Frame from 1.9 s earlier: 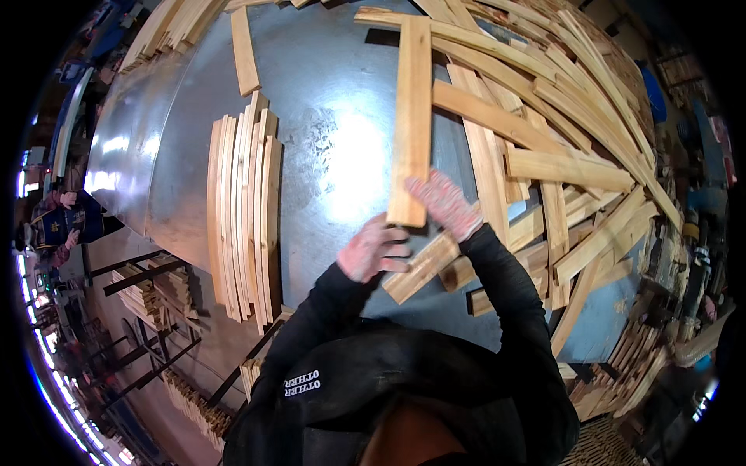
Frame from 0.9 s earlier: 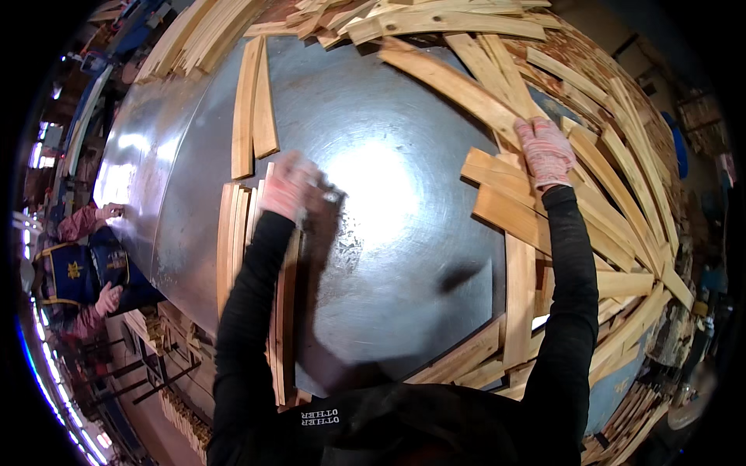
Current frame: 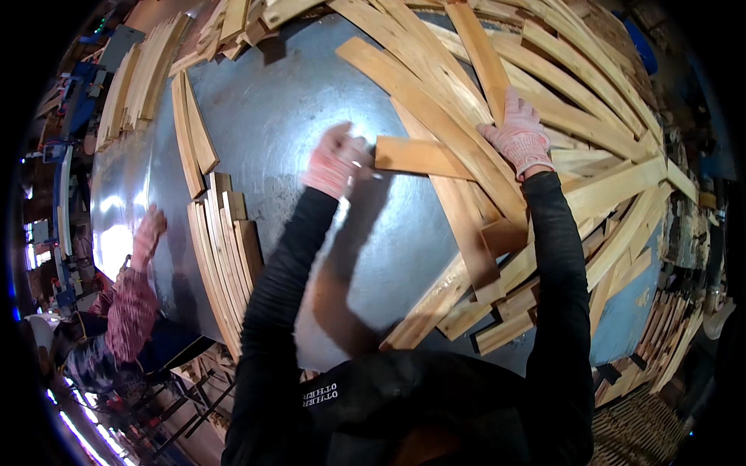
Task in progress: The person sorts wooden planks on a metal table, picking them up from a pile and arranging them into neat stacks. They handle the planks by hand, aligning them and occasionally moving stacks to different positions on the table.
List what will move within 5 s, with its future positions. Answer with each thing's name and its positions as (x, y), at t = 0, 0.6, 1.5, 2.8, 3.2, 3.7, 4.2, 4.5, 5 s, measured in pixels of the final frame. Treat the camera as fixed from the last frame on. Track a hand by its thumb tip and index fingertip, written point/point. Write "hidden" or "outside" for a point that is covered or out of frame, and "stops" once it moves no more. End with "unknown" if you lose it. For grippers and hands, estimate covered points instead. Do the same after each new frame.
light wooden plank: (434, 114) (358, 221) (295, 272) (282, 282) (319, 292) (284, 274) (271, 274) (264, 273) (264, 273)
orange plank with dark smudge: (431, 158) (465, 164) (368, 227) (345, 274) (317, 253) (279, 254) (187, 274) (139, 169) (140, 104)
smooth cream wooden plank: (594, 198) (594, 198) (468, 222) (556, 242) stops
pale wooden plank: hidden hidden hidden (455, 192) (455, 192) (455, 192) (455, 192) (455, 192) (446, 167)
left hand: (360, 135)/(347, 123) (360, 270)/(375, 254) (324, 322)/(310, 312) (324, 349)/(302, 332) (331, 343)/(293, 323) (279, 348)/(255, 334) (263, 317)/(264, 307) (179, 213)/(172, 218) (172, 157)/(166, 159)
right hand: (486, 125)/(517, 92) (440, 182)/(458, 136) (533, 150)/(471, 134) (374, 278)/(349, 275) (337, 294)/(338, 283) (283, 303)/(306, 270) (261, 280)/(261, 253) (333, 255)/(343, 223) (462, 236)/(486, 206)

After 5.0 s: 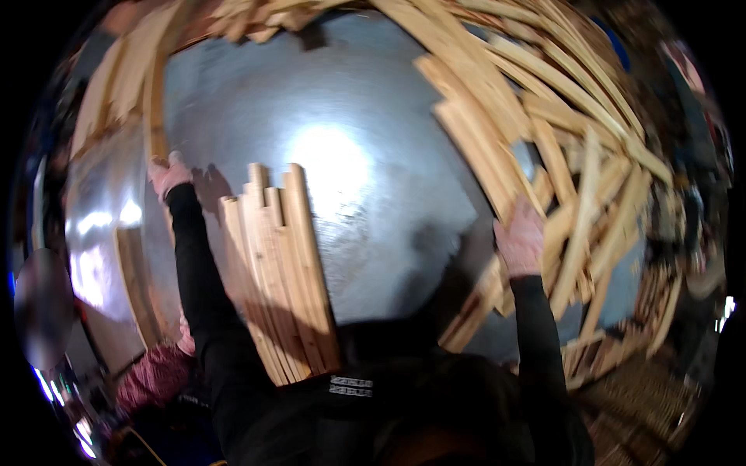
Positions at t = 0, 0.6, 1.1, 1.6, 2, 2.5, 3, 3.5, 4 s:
orange plank with dark smudge: (157, 76) (216, 118) hidden hidden hidden hidden hidden hidden hidden
smooth cream wooden plank: (579, 221) (579, 221) (579, 221) (579, 221) (579, 221) (579, 221) (591, 204) (559, 214) (412, 273)
pale wooden plank: (484, 163) (444, 235) (417, 266) (258, 151) (194, 114) (211, 121) stops
pair of knotty wooden planks: (472, 111) (477, 143) (554, 175) (504, 176) (476, 187) (424, 206) (425, 226) (411, 252) (414, 242)
left hand: (179, 153)/(169, 155) (457, 272)/(452, 268) (395, 317)/(440, 293) (305, 240)/(299, 249) (197, 169)/(179, 182) (441, 231)/(435, 225) (448, 235)/(436, 228) (424, 269)/(416, 261) (433, 277)/(427, 271)
right hand: (504, 224)/(523, 197) (505, 200)/(515, 179) (565, 221)/(544, 214) (508, 247)/(508, 236) (485, 256)/(483, 248) (481, 131)/(505, 100) (548, 235)/(582, 217) (557, 253)/(562, 217) (531, 154)/(537, 112)

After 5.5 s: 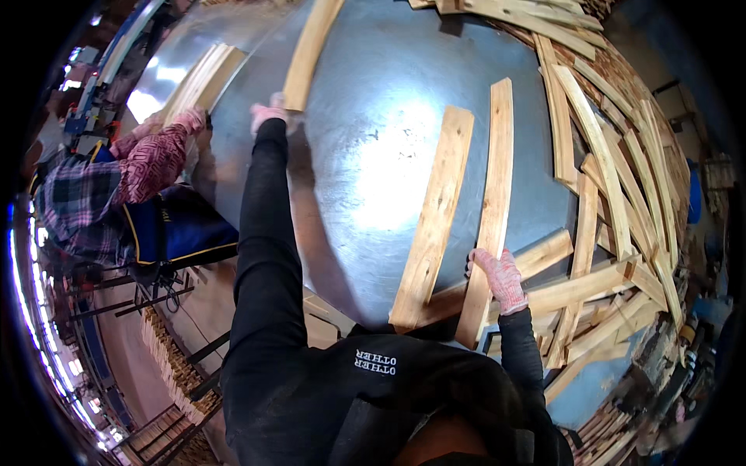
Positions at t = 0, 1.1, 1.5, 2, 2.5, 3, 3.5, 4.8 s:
pair of knotty wooden planks: (435, 216) (420, 185) (434, 178) (371, 235) (319, 185) (310, 165) (308, 156) (269, 113)
long pale wooden plank: (493, 210) (425, 198) (446, 183) (380, 243) (328, 192) (322, 159) (315, 155) hidden
long cream wooden plank: (597, 157) (590, 147) (452, 210) (380, 216) (338, 187) (329, 164) (315, 164) hidden
tan knotty wooden plank: (513, 266) (513, 266) (513, 266) (469, 287) (422, 189) (454, 22) stops
tan wooden planks: hidden hidden hidden hidden hidden (526, 80) (509, 144) (476, 295)
left hand: (288, 98)/(271, 109) (416, 251)/(396, 212) (447, 243)/(407, 206) (360, 233)/(392, 225) (329, 230)/(310, 205) (311, 254)/(281, 220) (302, 245)/(270, 209) (459, 284)/(452, 271)
right hand: (478, 250)/(478, 247) (611, 222)/(621, 212) (448, 297)/(466, 265) (497, 291)/(494, 257) (412, 221)/(420, 214) (542, 133)/(568, 112) (511, 187)/(513, 186) (581, 328)/(602, 330)

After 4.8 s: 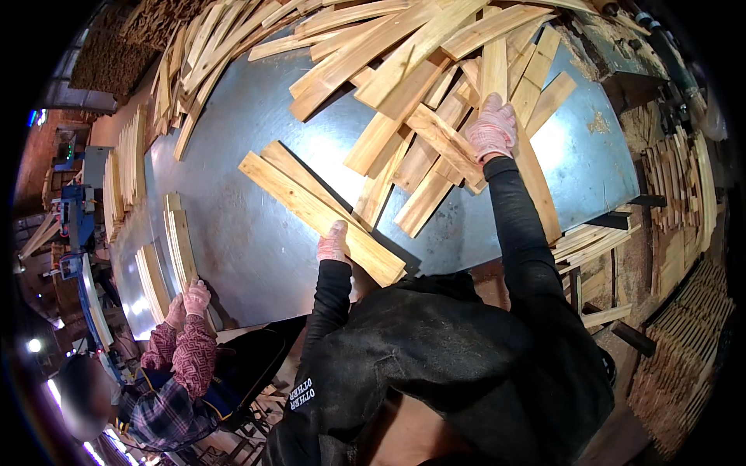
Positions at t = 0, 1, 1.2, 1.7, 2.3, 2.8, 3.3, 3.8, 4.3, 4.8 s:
tan wooden planks: (323, 216) (334, 206) (339, 207) (329, 211) (226, 271) stops
yellowish wooden plank: (494, 82) (326, 212) (331, 217) (340, 207) (232, 269) stops
pale grained wooden plank: hidden (477, 98) (480, 98) (340, 197) (240, 268) (245, 272) stops
yellowish plank with dark streak: hidden (345, 83) (345, 83) (345, 83) (345, 94) (241, 128) (292, 201) (289, 206) (251, 246) (239, 276)
reddish streaked wooden plank: hidden hidden hidden (337, 77) (337, 77) (337, 77) (337, 77) (318, 118) (283, 93) (317, 227)
left hand: (341, 220)/(337, 217) (352, 208)/(356, 204) (355, 215)/(357, 211) (347, 214)/(357, 203) (251, 275)/(238, 291) (360, 199)/(316, 184) (270, 235)/(302, 205) (308, 239)/(310, 238) (271, 294)/(263, 298) (252, 295)/(229, 298)
right hand: (477, 121)/(500, 96) (398, 246)/(380, 219) (484, 130)/(468, 88) (307, 196)/(313, 171) (362, 94)/(351, 75) (272, 143)/(287, 125) (348, 83)/(316, 59) (363, 88)/(332, 69) (220, 45)/(234, 50) (302, 190)/(302, 197)

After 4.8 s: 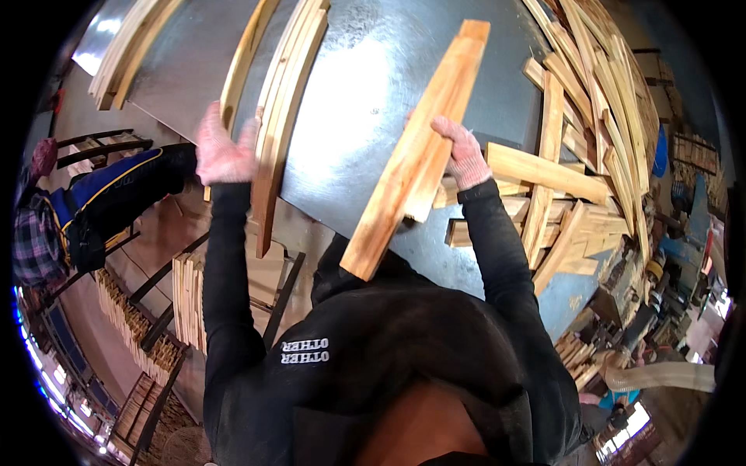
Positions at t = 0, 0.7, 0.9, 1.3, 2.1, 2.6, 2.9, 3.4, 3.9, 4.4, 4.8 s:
reddish streaked wooden plank: (410, 157) (447, 107) (437, 117) (443, 82) outside outside outside outside outside hidden hidden
golden wooden plank: hidden hidden hidden hidden (558, 103) (502, 76) (434, 88) (448, 101) (447, 123) (449, 133) (438, 129)
wooden plank with round knot: hidden hidden hidden hidden (577, 43) (577, 43) (559, 34) (540, 115) (455, 117) (454, 129) (439, 127)
broad cream wooden plank: hidden hidden hidden hidden hidden hidden hidden hidden (635, 206) (628, 201) (611, 180)
left hand: (255, 126)/(227, 102) (274, 173)/(248, 148) (363, 182)/(317, 138) (391, 171)/(396, 183) outside (477, 103)/(484, 129) (433, 108)/(425, 107) (457, 111)/(444, 113) (452, 147)/(436, 140) (450, 160)/(435, 154) (440, 162)/(425, 157)
right hand: (441, 119)/(420, 113) (468, 100)/(431, 109) (434, 98)/(449, 104) (538, 53)/(577, 53) (480, 143)/(490, 150) (497, 94)/(509, 75) (538, 78)/(559, 70) (509, 184)/(532, 153) (598, 161)/(624, 142) (591, 149)/(617, 130) (565, 122)/(568, 115)

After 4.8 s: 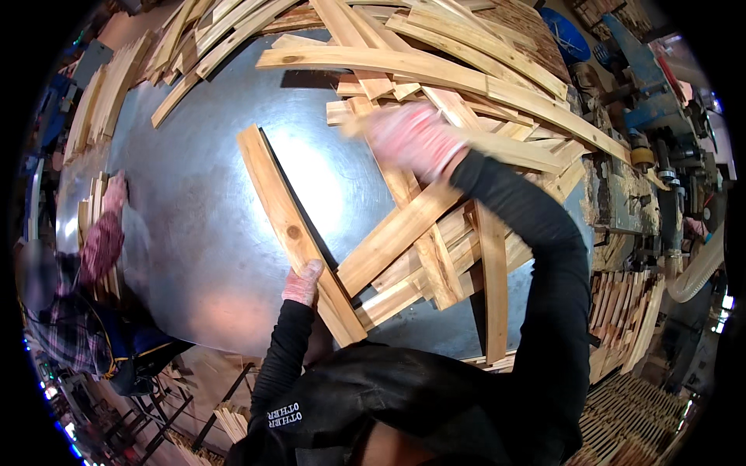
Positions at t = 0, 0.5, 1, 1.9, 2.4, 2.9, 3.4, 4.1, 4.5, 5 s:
golden wooden plank: (308, 231) (286, 196) (270, 264) (255, 277) hidden hidden hidden hidden hidden hidden
wooden plank with round knot: (296, 235) (275, 202) (253, 256) (238, 270) hidden hidden hidden hidden hidden hidden
broad cream wooden plank: (484, 142) (304, 278) (304, 278) (304, 278) (304, 278) (323, 266) (241, 281) (222, 286) (230, 298) (212, 285)
whitish wooden plank: hidden (213, 367) (213, 367) (213, 367) (213, 367) (213, 367) (213, 367) (213, 367) (209, 338) (243, 332)
pale plank with knot near end: (373, 62) (309, 71) (285, 206) (226, 297) (219, 245) (204, 263) (203, 270) (195, 288) (202, 298) (194, 293)
tan plank with small knots: hidden hidden hidden (393, 213) (248, 275) (226, 266) (221, 268) (209, 283) (215, 294) (204, 287)
cream wooden plank: hidden hidden hidden (230, 278) (230, 278) (230, 278) (230, 278) (193, 294) (209, 318) (193, 300)
left hand: (319, 261)/(314, 259) (307, 266)/(304, 256) (253, 242)/(238, 249) (252, 293)/(255, 284) (264, 291)/(247, 284) (234, 312)/(211, 296) (238, 311)/(205, 303) (240, 321)/(202, 317) (242, 322)/(205, 314) (246, 341)/(205, 332)
right hand: (379, 141)/(382, 128) (370, 84)/(374, 56) (324, 238)/(341, 222) (380, 240)/(420, 206) (254, 327)/(247, 305) (354, 322)/(372, 302) (245, 322)/(251, 308) (256, 311)/(258, 301) (299, 311)/(290, 274) (311, 273)/(313, 262)

